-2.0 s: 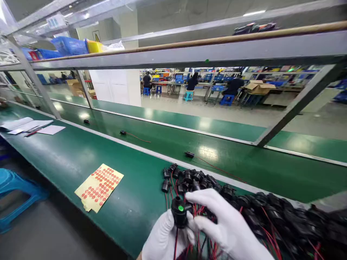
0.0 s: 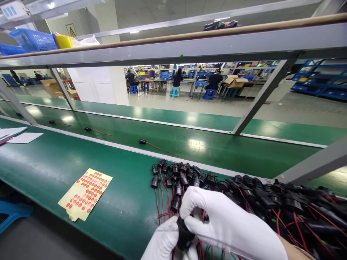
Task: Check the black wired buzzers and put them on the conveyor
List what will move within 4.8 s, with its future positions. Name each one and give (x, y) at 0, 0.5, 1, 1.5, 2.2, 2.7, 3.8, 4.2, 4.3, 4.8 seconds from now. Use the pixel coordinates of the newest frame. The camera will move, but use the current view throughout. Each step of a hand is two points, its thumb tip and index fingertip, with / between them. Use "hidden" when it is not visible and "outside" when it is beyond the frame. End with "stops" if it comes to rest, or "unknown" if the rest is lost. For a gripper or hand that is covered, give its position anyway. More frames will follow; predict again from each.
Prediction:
black wired buzzer: (185, 233) (186, 231) (180, 226) (179, 213) (184, 210) (198, 230) (165, 158) (158, 143) stops
black wired buzzer: (155, 182) (155, 182) (155, 182) (155, 182) (155, 182) (155, 182) (155, 182) (154, 179) (154, 183) (165, 199)
left hand: (181, 216)/(192, 230) (177, 220)/(187, 223) (171, 213)/(188, 229) (170, 208)/(192, 209) (177, 205)/(198, 210) (197, 234)/(187, 205) (141, 194)/(145, 193) (142, 185)/(147, 184) (146, 184)/(153, 188) (158, 193)/(174, 200)
right hand: (193, 218)/(187, 222) (200, 218)/(185, 221) (190, 219)/(178, 213) (190, 205)/(177, 203) (191, 202)/(175, 199) (186, 245)/(181, 217) (167, 157)/(168, 154) (152, 186)/(153, 179) (154, 190)/(152, 179) (174, 198)/(163, 185)

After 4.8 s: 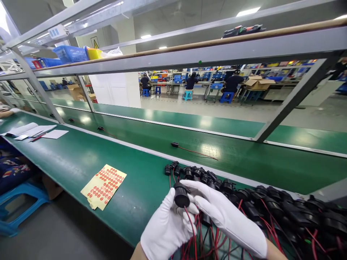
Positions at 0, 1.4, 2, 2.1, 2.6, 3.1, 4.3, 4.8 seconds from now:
black wired buzzer: (182, 196) (199, 223) (202, 222) (201, 222) (205, 219) (201, 167) (143, 130) (143, 130)
black wired buzzer: (168, 170) (168, 170) (168, 170) (168, 170) (168, 170) (168, 170) (167, 182) (184, 205)
left hand: (175, 189)/(191, 198) (208, 234)/(214, 238) (208, 225)/(221, 246) (209, 226)/(218, 244) (197, 233)/(185, 207) (170, 191)/(179, 194) (166, 183)/(169, 188) (178, 194)/(193, 211)
right hand: (190, 196)/(179, 184) (206, 217)/(198, 217) (214, 215)/(200, 214) (215, 213)/(201, 214) (212, 237)/(198, 211) (197, 170)/(196, 164) (169, 192)/(160, 173) (188, 203)/(172, 191)

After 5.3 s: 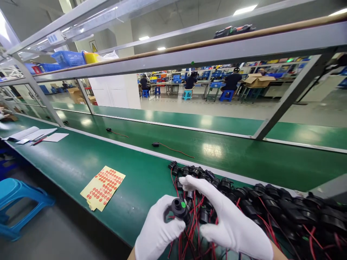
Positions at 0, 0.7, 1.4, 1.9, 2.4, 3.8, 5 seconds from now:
black wired buzzer: (179, 209) (194, 226) (181, 205) (209, 123) (145, 136) stops
black wired buzzer: (173, 167) (173, 167) (173, 167) (173, 167) (173, 167) (179, 201) (187, 206)
left hand: (190, 221)/(186, 209) (188, 228)/(196, 218) (175, 202)/(191, 224) (156, 187)/(162, 187) (163, 185)/(167, 193) (179, 207)/(192, 209) (189, 218)/(186, 207)
right hand: (193, 225)/(185, 182) (198, 229)/(195, 221) (184, 220)/(186, 212) (207, 133)/(210, 129) (179, 159)/(180, 156) (183, 213)/(170, 181) (197, 216)/(173, 195)

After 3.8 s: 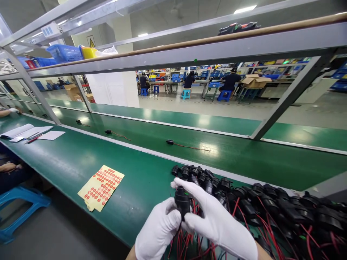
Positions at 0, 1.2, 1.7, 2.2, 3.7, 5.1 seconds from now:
black wired buzzer: (182, 202) (190, 208) (186, 214) (188, 218) (155, 138) (155, 138)
black wired buzzer: (176, 171) (176, 171) (176, 171) (176, 171) (174, 162) (192, 217)
left hand: (183, 210)/(195, 211) (192, 220)/(189, 208) (174, 210)/(193, 229) unknown
right hand: (186, 215)/(171, 182) (201, 219)/(175, 196) (198, 219)/(173, 200) (182, 230)/(171, 208) (171, 166)/(168, 160) (199, 229)/(184, 199)

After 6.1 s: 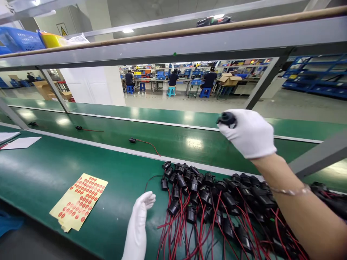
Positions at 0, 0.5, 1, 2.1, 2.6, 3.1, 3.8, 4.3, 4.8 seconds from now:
black wired buzzer: (227, 120) (184, 130) (139, 141) stops
black wired buzzer: (164, 184) (164, 184) (161, 179) (160, 227) (165, 226) (182, 190) (203, 153) (186, 153) (186, 153)
black wired buzzer: (167, 165) (167, 165) (167, 165) (167, 165) (167, 165) (167, 165) (167, 165) (164, 159) (163, 209)
left hand: (147, 197)/(157, 196) (152, 196)/(158, 206) (144, 196)/(151, 194) (171, 224)/(165, 206) (171, 228)/(162, 207) (153, 204)/(164, 199) (150, 194)/(154, 199) (150, 201)/(156, 203) (152, 207)/(171, 223)

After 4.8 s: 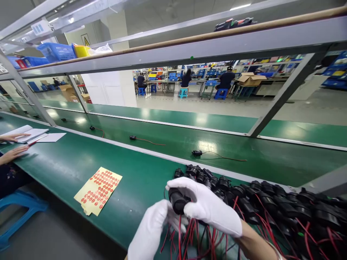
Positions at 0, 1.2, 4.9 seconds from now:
black wired buzzer: (178, 200) (189, 221) outside
left hand: (168, 197)/(185, 215) (189, 222)/(191, 210) unknown
right hand: (179, 211)/(168, 188) (201, 221)/(186, 205) (242, 249)/(224, 252)

